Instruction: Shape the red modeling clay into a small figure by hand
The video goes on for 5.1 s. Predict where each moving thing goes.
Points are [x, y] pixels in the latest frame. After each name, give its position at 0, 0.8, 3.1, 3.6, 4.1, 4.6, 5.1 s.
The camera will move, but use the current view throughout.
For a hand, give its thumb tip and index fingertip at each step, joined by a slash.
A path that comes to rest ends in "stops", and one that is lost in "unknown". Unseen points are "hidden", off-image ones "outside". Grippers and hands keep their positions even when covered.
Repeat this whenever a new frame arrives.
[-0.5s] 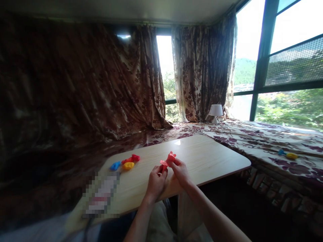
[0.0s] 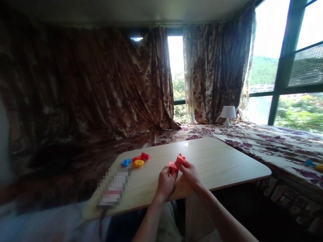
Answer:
coral-red clay figure: [177, 163] [176, 166] hidden hidden [185, 164] [178, 162] [176, 164]

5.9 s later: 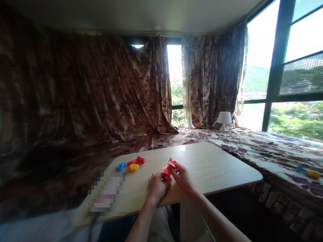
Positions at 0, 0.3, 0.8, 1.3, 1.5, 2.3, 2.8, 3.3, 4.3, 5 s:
coral-red clay figure: [169, 168] [168, 169] [169, 169] [168, 170] [167, 167] [160, 164] [165, 168] stops
left hand: [169, 177]/[168, 177] [168, 178]/[168, 179] [169, 177]/[168, 179] [169, 180]/[167, 179] [169, 175]/[167, 176] [164, 170]/[166, 170] [166, 172]/[168, 179] [166, 175]/[166, 182] [164, 173]/[165, 182] [168, 174]/[165, 174]
right hand: [171, 167]/[169, 169] [170, 168]/[168, 171] [170, 168]/[169, 171] [169, 168]/[170, 173] [169, 165]/[169, 170] [163, 176]/[162, 175] [169, 171]/[166, 167] [169, 171]/[165, 170] [169, 172]/[168, 167] [168, 173]/[168, 165]

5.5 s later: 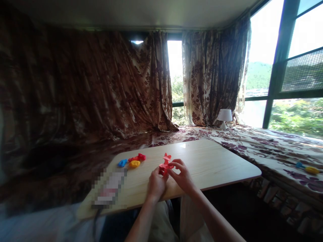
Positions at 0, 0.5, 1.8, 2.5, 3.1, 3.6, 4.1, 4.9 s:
left hand: [168, 171]/[167, 170] [167, 172]/[166, 171] [170, 173]/[173, 172] [170, 174]/[170, 172] [172, 176]/[173, 176] [173, 176]/[173, 176] [170, 174]/[171, 175] [170, 166]/[171, 164]
right hand: [169, 169]/[168, 166] [169, 171]/[167, 171] [173, 164]/[170, 164] [170, 161]/[168, 164] [173, 163]/[171, 168] stops

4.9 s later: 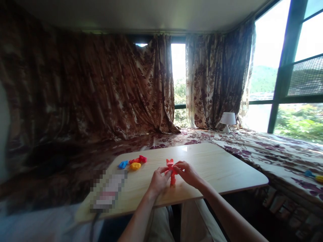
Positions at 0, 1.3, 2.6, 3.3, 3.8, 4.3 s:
coral-red clay figure: [171, 171] [161, 167] [158, 168] [159, 170] [161, 171] [162, 169]
left hand: [172, 170]/[173, 168] [160, 166]/[162, 166] [158, 166]/[160, 168] [156, 166]/[159, 167] [161, 169]/[163, 168] [163, 169]/[164, 167]
right hand: [174, 166]/[172, 170] [168, 171]/[166, 178] [166, 172]/[166, 180] [167, 174]/[164, 175] [167, 174]/[165, 175] [169, 170]/[169, 177]

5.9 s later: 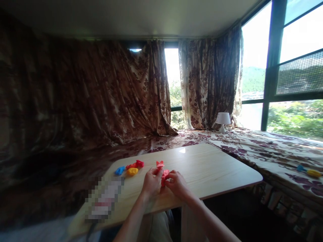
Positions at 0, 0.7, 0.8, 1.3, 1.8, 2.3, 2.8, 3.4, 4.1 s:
coral-red clay figure: [163, 173] [158, 176] [159, 176] [159, 177] [161, 178] [161, 177] [161, 177] [157, 168] [162, 170]
left hand: [164, 168]/[164, 171] [158, 176]/[159, 177] [158, 176]/[159, 178] [158, 177]/[159, 179] [161, 178]/[161, 179] [158, 177]/[159, 175] [159, 178]/[159, 176] [156, 167]/[158, 167] [160, 168]/[163, 171]
right hand: [166, 180]/[164, 182] [160, 185]/[160, 188] [161, 185]/[161, 188] [171, 185]/[165, 183] [171, 184]/[165, 184] [172, 185]/[166, 184] [171, 184]/[166, 183] [169, 172]/[166, 174] [167, 178]/[167, 181]

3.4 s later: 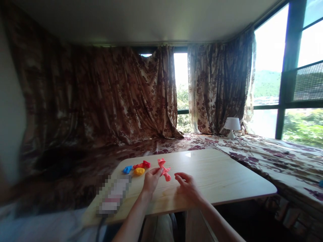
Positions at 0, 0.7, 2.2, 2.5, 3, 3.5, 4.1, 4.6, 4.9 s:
coral-red clay figure: [165, 170] [169, 172] [168, 173] [168, 173] [171, 176] stops
left hand: [164, 168]/[166, 169] [168, 170]/[170, 174] [168, 171]/[169, 173] [166, 170]/[168, 171] [170, 174]/[171, 174] [170, 176]/[171, 176] [170, 177]/[171, 176] [171, 177]/[172, 176] [172, 178]/[174, 178]
right hand: [176, 175]/[173, 177] [174, 181]/[174, 184] [172, 182]/[171, 181] [172, 184]/[171, 180] [178, 185]/[174, 187] [180, 182]/[175, 183] [181, 178]/[176, 176] [171, 174]/[169, 176] [172, 173]/[172, 178]

